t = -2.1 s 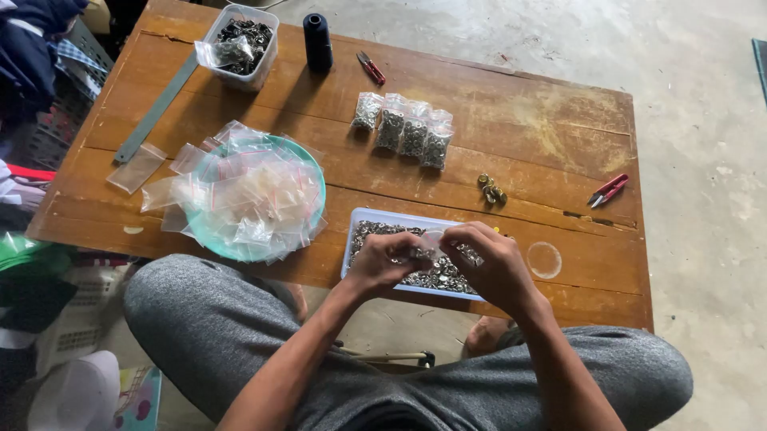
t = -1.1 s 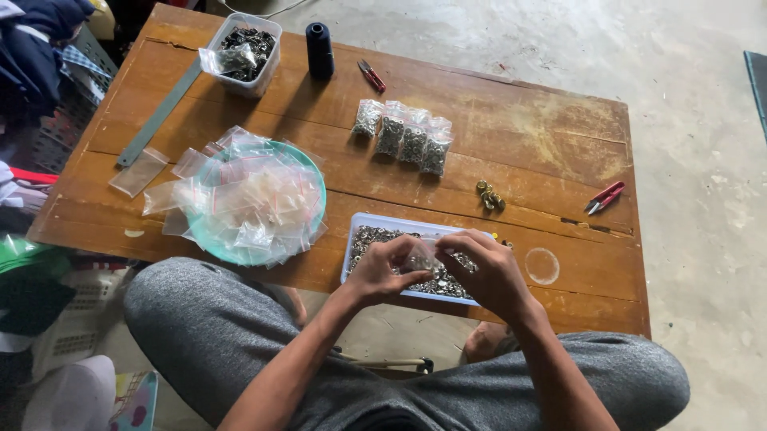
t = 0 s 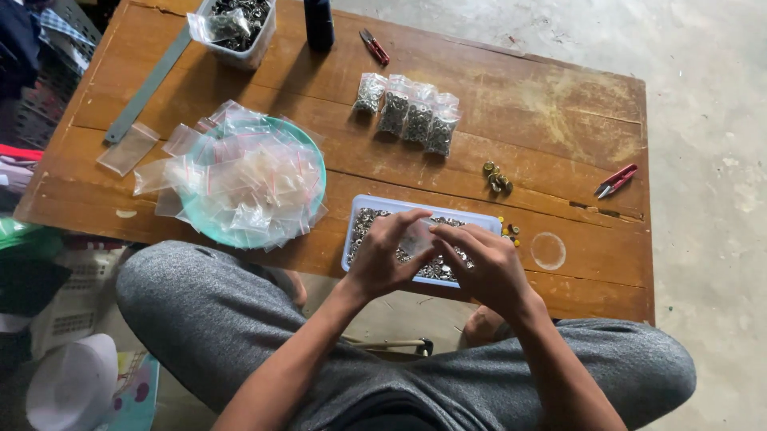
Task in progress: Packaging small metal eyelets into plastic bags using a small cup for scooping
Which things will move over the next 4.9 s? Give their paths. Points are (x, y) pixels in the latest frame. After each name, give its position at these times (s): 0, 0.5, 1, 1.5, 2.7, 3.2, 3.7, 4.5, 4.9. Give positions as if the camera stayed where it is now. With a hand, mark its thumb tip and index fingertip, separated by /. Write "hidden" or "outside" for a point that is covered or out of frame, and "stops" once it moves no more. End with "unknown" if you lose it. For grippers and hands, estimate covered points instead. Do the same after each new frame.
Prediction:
small clear zip bag: (417, 237) (412, 237) (395, 228) (393, 229) (417, 246) (408, 237) (410, 240) (397, 231) (407, 238)
left hand: (442, 253)/(434, 209) (437, 251)/(426, 210) (420, 239)/(406, 206) (420, 241)/(411, 209) (437, 265)/(429, 231) (433, 256)/(425, 224) (433, 258)/(426, 225) (423, 239)/(413, 210) (432, 250)/(424, 218)
right hand: (439, 239)/(428, 230) (439, 246)/(426, 237) (437, 240)/(427, 229) (429, 254)/(431, 253) (443, 240)/(431, 229) (443, 254)/(440, 237) (462, 245)/(450, 240) (451, 263)/(448, 253) (452, 251)/(447, 239)

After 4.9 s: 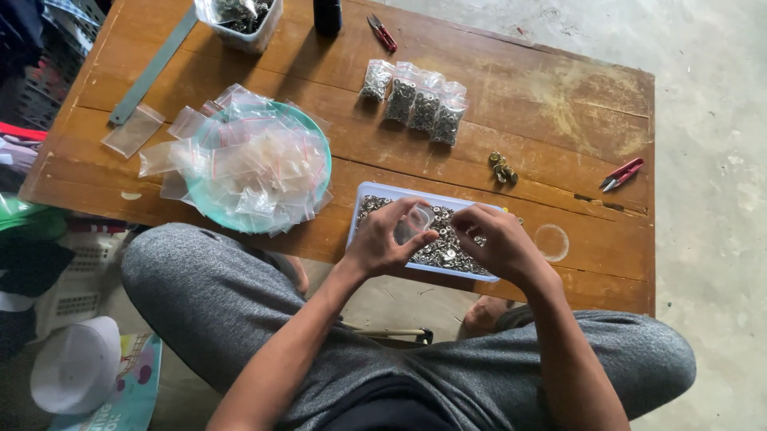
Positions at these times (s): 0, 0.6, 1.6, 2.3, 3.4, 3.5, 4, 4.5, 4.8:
small clear zip bag: (413, 223) (419, 230) (417, 227) (424, 234) (386, 205) (392, 211) (406, 219) stops
left hand: (438, 235)/(430, 204) (438, 243)/(434, 212) (439, 239)/(432, 209) (437, 251)/(437, 217) (414, 213)/(403, 185) (420, 221)/(411, 193) (429, 231)/(422, 202) stops
right hand: (457, 238)/(452, 226) (456, 223)/(449, 210) (466, 220)/(454, 213) (451, 224)/(441, 218) (438, 245)/(433, 241) (447, 245)/(445, 244) (455, 261)/(433, 221) (449, 242)/(433, 236) (461, 236)/(448, 234)

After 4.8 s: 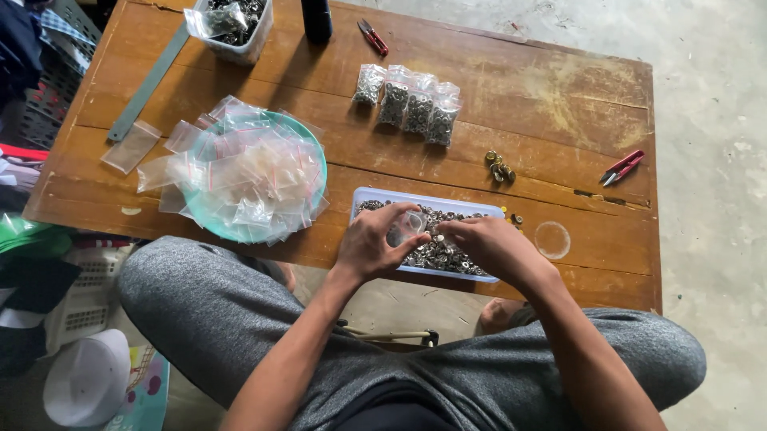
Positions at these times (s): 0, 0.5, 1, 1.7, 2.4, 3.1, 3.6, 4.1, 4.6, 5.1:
small clear zip bag: (406, 227) (411, 230) (412, 235) (414, 238) (413, 244) (413, 252) (411, 252) (417, 243) (424, 230) (431, 226)
left hand: (428, 239)/(419, 210) (426, 243)/(420, 211) (428, 247)/(427, 213) (427, 253)/(428, 218) (432, 247)/(432, 223) (416, 240)/(429, 231) (426, 246)/(431, 232) (431, 246)/(422, 233) (443, 255)/(432, 211) (439, 251)/(437, 228)
right hand: (457, 239)/(444, 237) (451, 237)/(444, 234) (435, 232)/(426, 225) (434, 234)/(424, 225) (437, 238)/(429, 233) (438, 234)/(426, 236) (439, 237)/(425, 234) (431, 232)/(425, 224) (441, 234)/(432, 229) (455, 219)/(448, 216)

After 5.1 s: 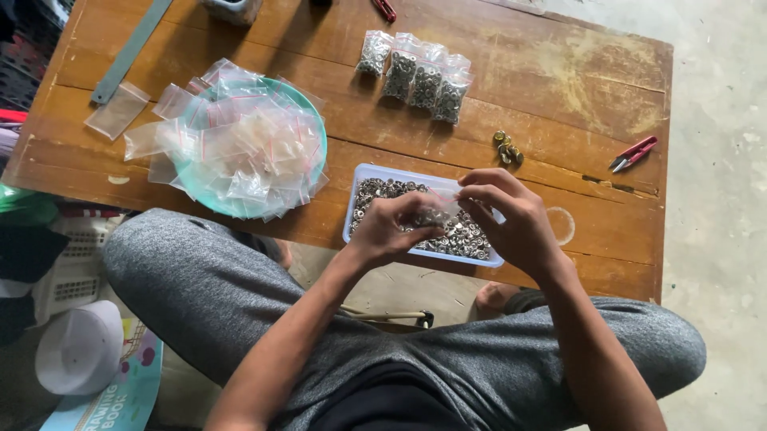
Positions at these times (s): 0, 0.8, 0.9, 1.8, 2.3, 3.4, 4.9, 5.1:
small clear zip bag: (436, 207) (423, 195) (422, 204) (436, 215) (431, 218) (381, 180) (386, 193) (394, 200)
left hand: (444, 234)/(442, 210) (435, 219)/(425, 189) (434, 220)/(425, 185) (446, 230)/(435, 210) (443, 233)/(437, 205) (408, 194)/(389, 164) (414, 202)/(394, 192) (418, 203)/(411, 192)
right hand: (463, 201)/(456, 197) (478, 212)/(471, 204) (464, 219)/(457, 209) (462, 210)/(454, 201) (459, 211)/(451, 209) (412, 163)/(405, 157) (450, 236)/(447, 205) (447, 235)/(441, 222)

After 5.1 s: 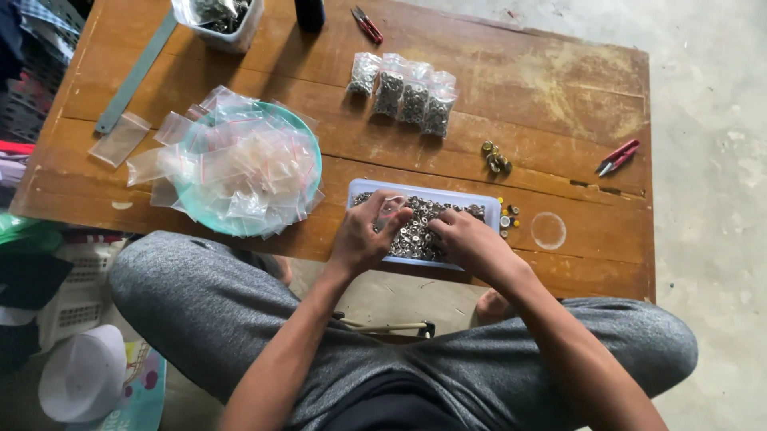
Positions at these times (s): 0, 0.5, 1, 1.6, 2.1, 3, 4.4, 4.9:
small clear zip bag: (389, 212) (403, 216) (407, 226) (422, 229) (421, 231) (428, 226) (420, 226) (429, 232)
left hand: (412, 214)/(406, 204) (425, 226)/(409, 207) (425, 240)/(412, 218) (433, 243)/(423, 219) (436, 250)/(427, 219) (434, 248)/(435, 220) (434, 242)/(429, 213) (438, 246)/(435, 217)
right hand: (443, 243)/(437, 231) (452, 225)/(445, 215) (438, 235)/(432, 234) (446, 224)/(438, 218) (454, 224)/(433, 218) (451, 221)/(444, 217) (451, 223)/(442, 217) (450, 228)/(441, 220)

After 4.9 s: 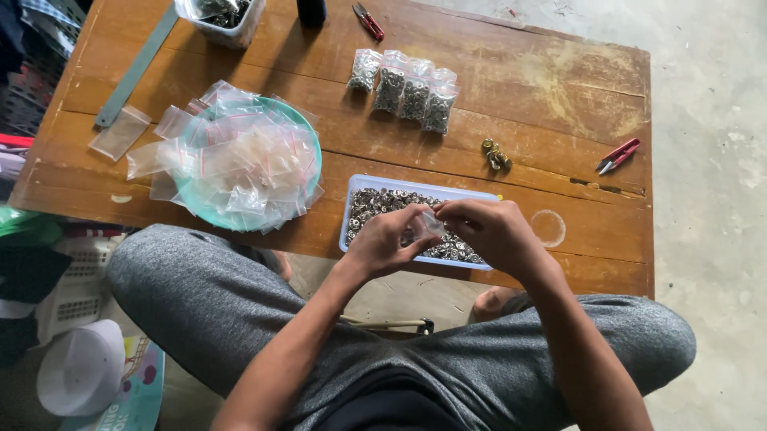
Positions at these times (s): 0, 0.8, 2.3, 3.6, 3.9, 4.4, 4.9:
small clear zip bag: (425, 226) (415, 204) (424, 223) (426, 224) (426, 225) (410, 212) (400, 215)
left hand: (435, 241)/(432, 212) (423, 223)/(413, 176) (437, 236)/(434, 205) (433, 246)/(439, 211) (430, 247)/(432, 226) (427, 225)/(419, 207) (427, 225)/(405, 206)
right hand: (447, 223)/(438, 215) (437, 238)/(434, 228) (449, 215)/(438, 203) (444, 224)/(439, 218) (446, 223)/(440, 219) (456, 208)/(452, 184) (429, 247)/(431, 240)

